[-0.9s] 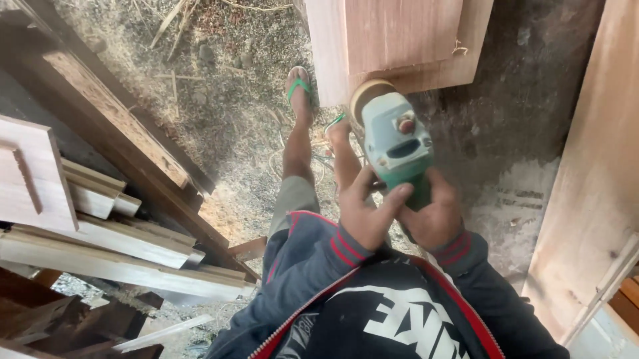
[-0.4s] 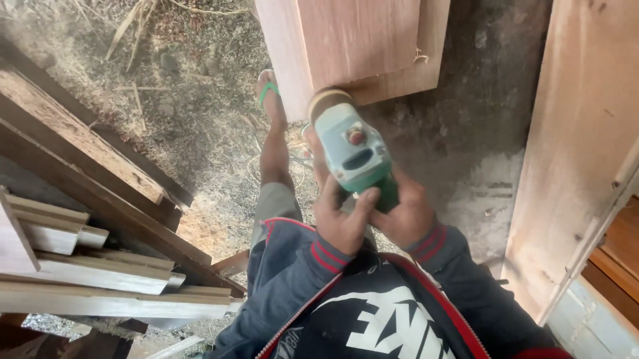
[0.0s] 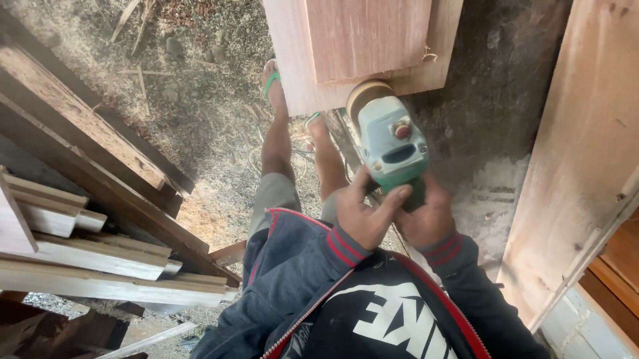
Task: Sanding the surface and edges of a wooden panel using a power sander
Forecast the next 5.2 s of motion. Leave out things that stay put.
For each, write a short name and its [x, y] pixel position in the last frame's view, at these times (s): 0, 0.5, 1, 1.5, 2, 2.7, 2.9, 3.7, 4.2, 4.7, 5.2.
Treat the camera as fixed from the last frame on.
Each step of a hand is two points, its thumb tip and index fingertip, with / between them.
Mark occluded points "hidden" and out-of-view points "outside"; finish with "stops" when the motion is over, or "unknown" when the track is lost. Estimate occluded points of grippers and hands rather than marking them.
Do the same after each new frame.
green and grey power sander: [392, 148] [436, 136] [449, 143] [339, 150] [408, 136] [431, 141] [369, 148] [375, 142] [408, 136] [447, 128] [372, 153]
left hand: [407, 189]/[389, 167] [449, 183]/[427, 155] [451, 191]/[429, 167] [365, 191]/[354, 179] [425, 178]/[408, 162] [431, 189]/[410, 173] [382, 193]/[364, 174] [392, 188]/[374, 164] [420, 178]/[403, 160] [450, 177]/[429, 155] [390, 194]/[376, 180]
right hand: [379, 192]/[395, 174] [419, 183]/[427, 165] [428, 177]/[427, 172] [344, 198]/[363, 159] [397, 182]/[410, 169] [416, 180]/[417, 167] [363, 199]/[382, 179] [368, 188]/[383, 169] [398, 179]/[409, 162] [431, 175]/[439, 157] [369, 196]/[383, 172]

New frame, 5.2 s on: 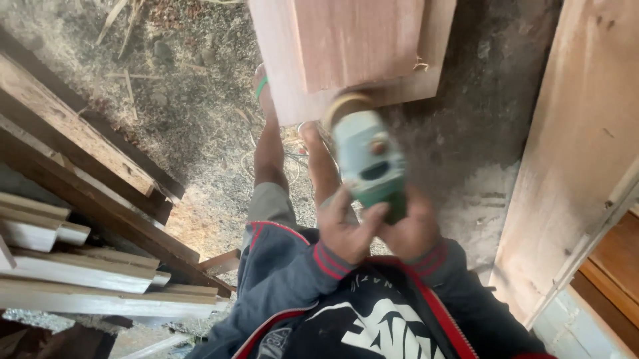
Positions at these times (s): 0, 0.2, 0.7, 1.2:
green and grey power sander: [369, 163] [341, 170] [473, 177] [519, 238]
pinkish raised wooden panel: [352, 50] [352, 50] [352, 50] [182, 108]
left hand: [388, 205]/[373, 190] [364, 208]/[353, 207] [336, 121]/[277, 100] [212, 325]/[171, 340]
right hand: [366, 206]/[380, 181] [345, 215]/[366, 172] [441, 217]/[459, 204] [486, 274]/[485, 260]

